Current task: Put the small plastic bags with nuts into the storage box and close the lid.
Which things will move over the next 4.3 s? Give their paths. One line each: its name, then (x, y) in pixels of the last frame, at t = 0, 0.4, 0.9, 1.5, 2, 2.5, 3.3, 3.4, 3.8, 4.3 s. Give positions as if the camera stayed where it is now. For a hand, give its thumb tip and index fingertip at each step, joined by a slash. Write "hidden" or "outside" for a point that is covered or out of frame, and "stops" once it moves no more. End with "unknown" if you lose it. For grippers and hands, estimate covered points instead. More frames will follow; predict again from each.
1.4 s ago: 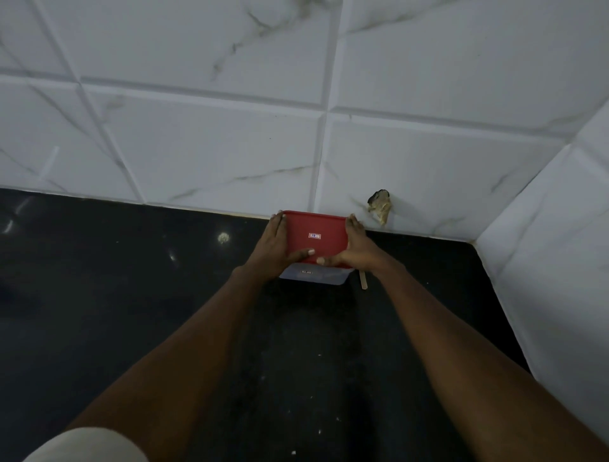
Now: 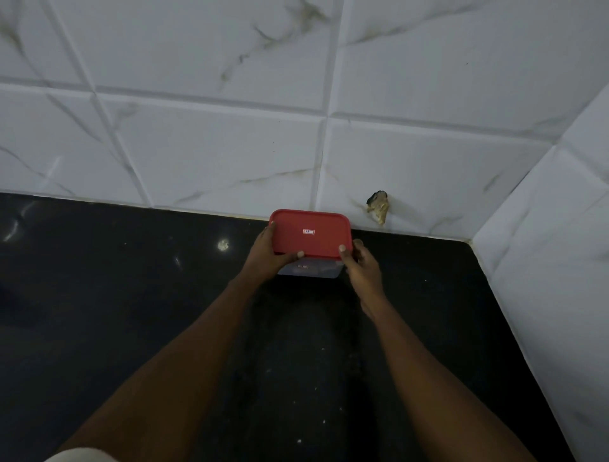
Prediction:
small wooden spoon: (362, 266) (362, 266) (362, 266) (360, 257) (362, 258) (365, 259) (365, 261) (365, 263) (368, 269) (361, 279)
left hand: (304, 254)/(274, 223) (307, 248)/(273, 224) (308, 247)/(282, 216) (307, 249)/(284, 216) (305, 250)/(283, 216) (306, 251)/(286, 216) (306, 254)/(272, 214) (303, 255)/(271, 218) (296, 263)/(278, 233) (284, 302)/(273, 267)
right hand: (338, 243)/(340, 241) (338, 244)/(349, 238) (366, 261)/(371, 258) (358, 260)/(361, 269) (361, 261)/(363, 270) (359, 269)/(365, 274) (362, 269)/(370, 270) (364, 268)/(371, 268) (366, 267)/(368, 270) (336, 299)/(338, 293)

